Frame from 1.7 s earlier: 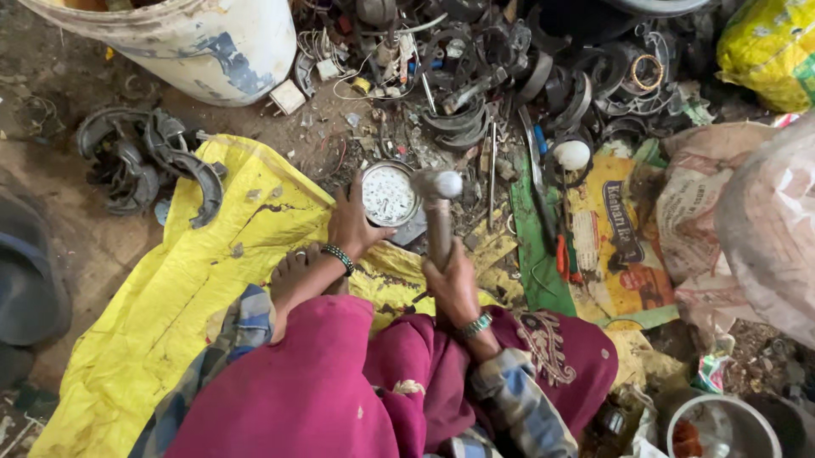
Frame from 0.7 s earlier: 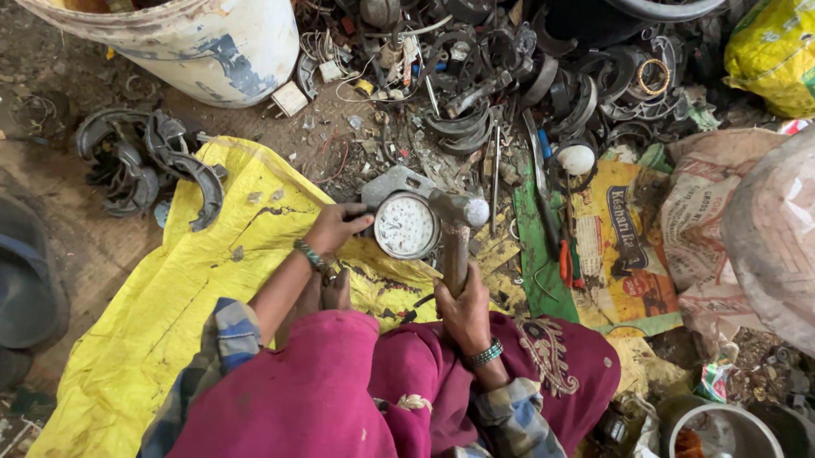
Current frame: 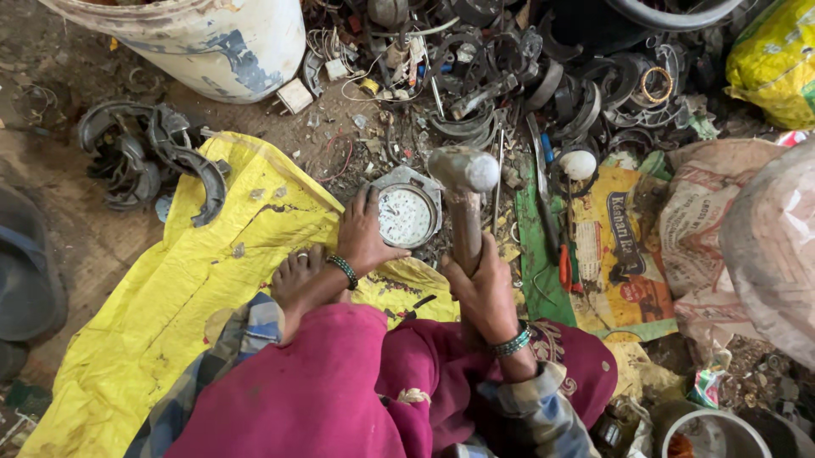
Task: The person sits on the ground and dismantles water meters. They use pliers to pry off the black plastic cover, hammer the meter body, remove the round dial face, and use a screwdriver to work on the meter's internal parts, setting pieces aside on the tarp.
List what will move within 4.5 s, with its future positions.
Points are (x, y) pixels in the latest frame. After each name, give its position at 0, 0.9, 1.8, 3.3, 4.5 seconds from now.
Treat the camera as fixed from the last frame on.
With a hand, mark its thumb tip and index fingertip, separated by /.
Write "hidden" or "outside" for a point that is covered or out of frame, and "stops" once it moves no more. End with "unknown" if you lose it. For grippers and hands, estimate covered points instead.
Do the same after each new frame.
round meter body with white face and black finned back: (405, 216) (399, 217) (405, 214) (422, 206) (449, 256)
hammer with wooden handle: (466, 223) (425, 225) (469, 197) (468, 289) (567, 280)
left hand: (406, 256)/(370, 186) (404, 255)/(372, 185) (404, 253)/(371, 185) (373, 181)/(402, 184) (465, 199)/(443, 245)
right hand: (445, 262)/(465, 241) (425, 254)/(442, 243) (452, 237)/(473, 223) (458, 299)/(479, 286) (479, 290)/(469, 269)

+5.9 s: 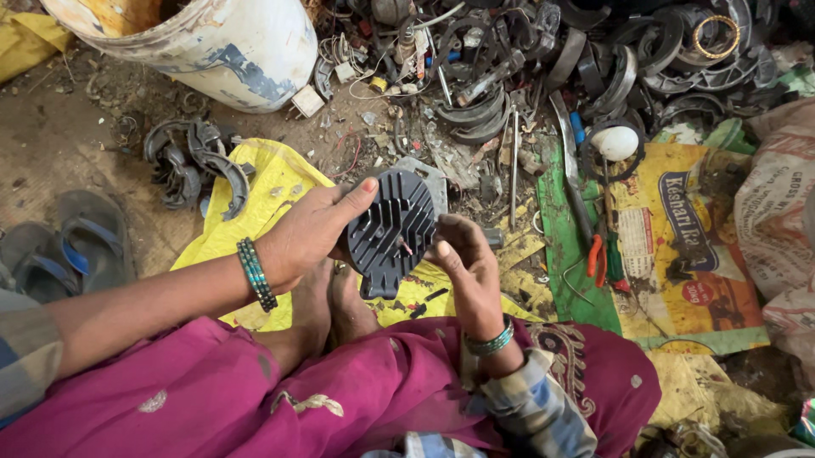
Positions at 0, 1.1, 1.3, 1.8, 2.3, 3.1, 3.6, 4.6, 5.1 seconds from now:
round meter body with white face and black finned back: (391, 229) (394, 238) (392, 238) (400, 234) (397, 238) (431, 221) stops
left hand: (367, 184)/(390, 213) (382, 202)/(403, 213) (377, 200)/(396, 219) (365, 190)/(390, 221) (360, 177)/(400, 214) (380, 203)/(388, 198) (380, 206)/(387, 200) (385, 218)/(384, 182) (392, 223)/(394, 181)
right hand: (439, 249)/(443, 221) (419, 266)/(427, 249) (417, 267)/(425, 251) (429, 268)/(456, 221) (418, 274)/(436, 235) (484, 239)/(446, 225) (486, 240)/(450, 228) (476, 243)/(447, 232) (472, 243)/(440, 230)

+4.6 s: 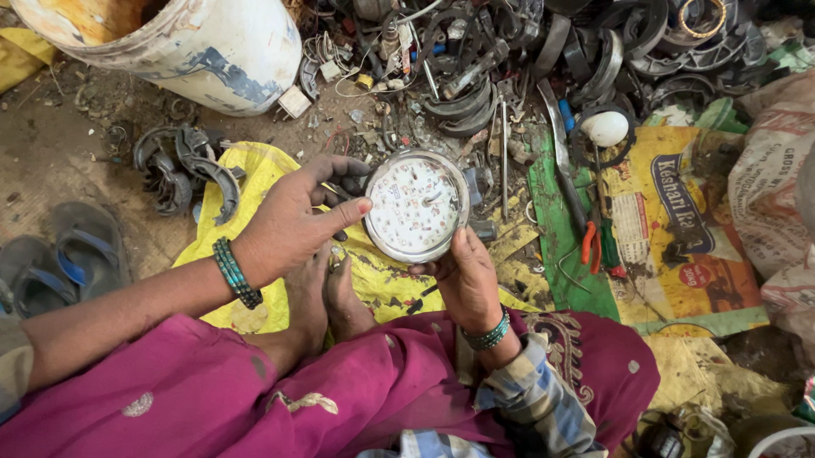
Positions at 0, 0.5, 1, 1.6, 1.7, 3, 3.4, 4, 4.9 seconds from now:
round meter body with white face and black finned back: (415, 206) (412, 209) (411, 209) (404, 210) (404, 210) (399, 209) (401, 209) (398, 211) (385, 207)
left hand: (367, 208)/(366, 172) (374, 213)/(376, 170) (374, 219)/(372, 169) (369, 229)/(373, 165) (367, 229)/(373, 166) (358, 230)/(366, 169) (361, 228)/(366, 168) (377, 226)/(366, 170) (345, 214)/(357, 158)
right hand: (464, 230)/(435, 220) (460, 229)/(427, 219) (458, 232)/(424, 219) (448, 235)/(418, 221) (447, 236)/(419, 220) (455, 229)/(415, 216) (454, 229)/(415, 218) (449, 230)/(409, 219) (432, 255)/(404, 249)

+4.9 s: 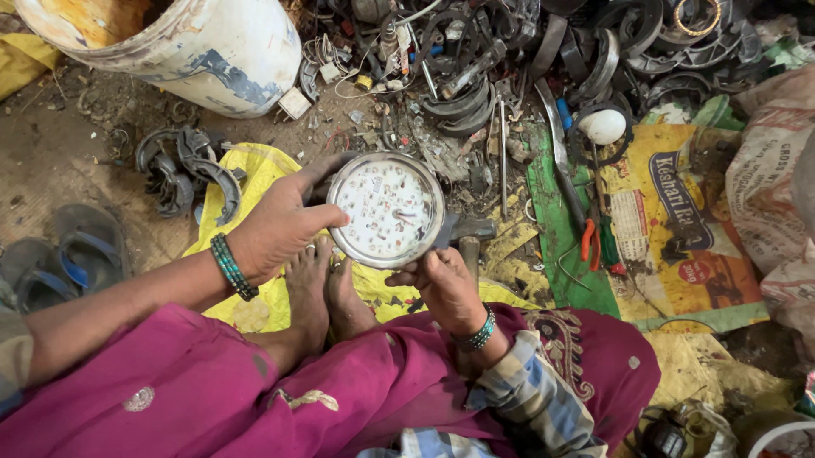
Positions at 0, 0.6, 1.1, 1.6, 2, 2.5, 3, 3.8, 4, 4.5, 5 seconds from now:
round meter body with white face and black finned back: (386, 210) (351, 206) (323, 219) (302, 211) (320, 216) (349, 247) (426, 188) (408, 196) (391, 207) (379, 208) (385, 213)
left hand: (347, 218)/(358, 162) (311, 172)/(343, 181) (292, 171)/(316, 186) (262, 158)/(289, 175) (289, 164)/(307, 187) (349, 204)/(335, 199) (332, 294)/(339, 271) (343, 267)/(345, 231) (350, 229)/(336, 186) (366, 242)/(337, 162) (369, 235)/(339, 166)
right hand: (432, 257)/(404, 251) (396, 273)/(395, 253) (658, 221)/(669, 211) (593, 221)/(606, 226) (500, 205)/(503, 187) (383, 254)/(370, 247) (447, 207)/(457, 194) (432, 215)/(425, 205) (417, 226)/(410, 214) (396, 255)/(408, 212) (393, 262)/(407, 216)

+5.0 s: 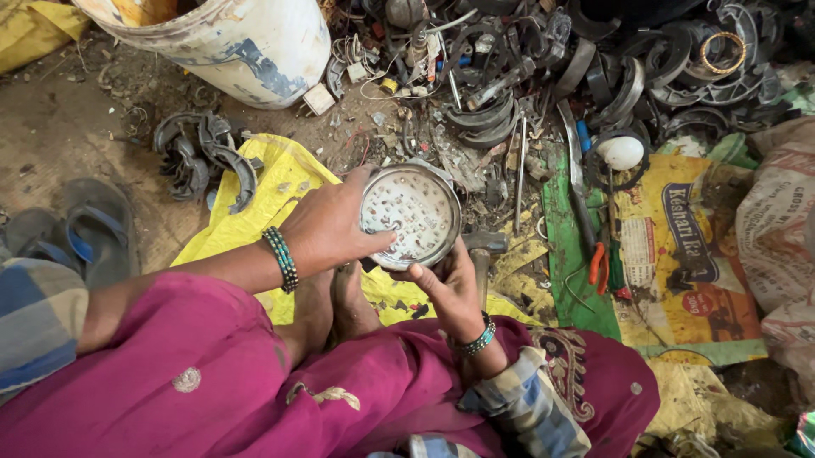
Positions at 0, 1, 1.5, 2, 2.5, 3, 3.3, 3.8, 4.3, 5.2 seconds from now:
round meter body with white face and black finned back: (409, 218) (415, 217) (415, 220) (406, 224) (403, 228) (406, 233) (406, 233) (404, 234) (406, 236) (422, 201)
left hand: (392, 237)/(367, 167) (384, 216)/(382, 164) (384, 209)/(380, 168) (381, 199)/(372, 176) (378, 206)/(370, 187) (383, 214)/(378, 188) (386, 213)/(378, 186) (385, 204)/(378, 187) (380, 199)/(379, 190) (373, 234)/(368, 206)
right hand: (412, 266)/(428, 222) (434, 266)/(427, 231) (430, 270)/(425, 234) (426, 270)/(416, 235) (458, 247)/(418, 237) (460, 243)/(430, 239) (465, 240)/(433, 235) (462, 238)/(427, 233) (462, 253)/(433, 235) (440, 238)/(462, 209)

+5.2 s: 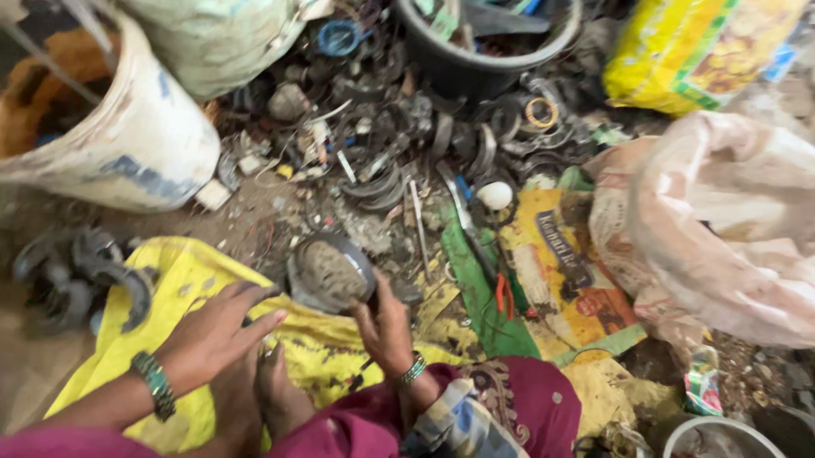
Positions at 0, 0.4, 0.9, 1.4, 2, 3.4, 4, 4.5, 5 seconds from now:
round meter body with white face and black finned back: (334, 271) (347, 275) (349, 271) (359, 258) (370, 243) stops
left hand: (283, 316)/(276, 290) (288, 341)/(284, 318) (284, 356)/(294, 323) (288, 275)/(280, 243) (217, 307)/(207, 282) outside outside (204, 377)/(168, 351) (205, 359)/(184, 323)
right hand: (355, 303)/(370, 271) (362, 285)/(364, 273) (363, 283)/(362, 280) (329, 289)/(333, 283) (374, 259)/(377, 257) (370, 263)/(373, 262) (355, 278)/(359, 268) (335, 287)/(342, 270) (337, 292)/(344, 275)

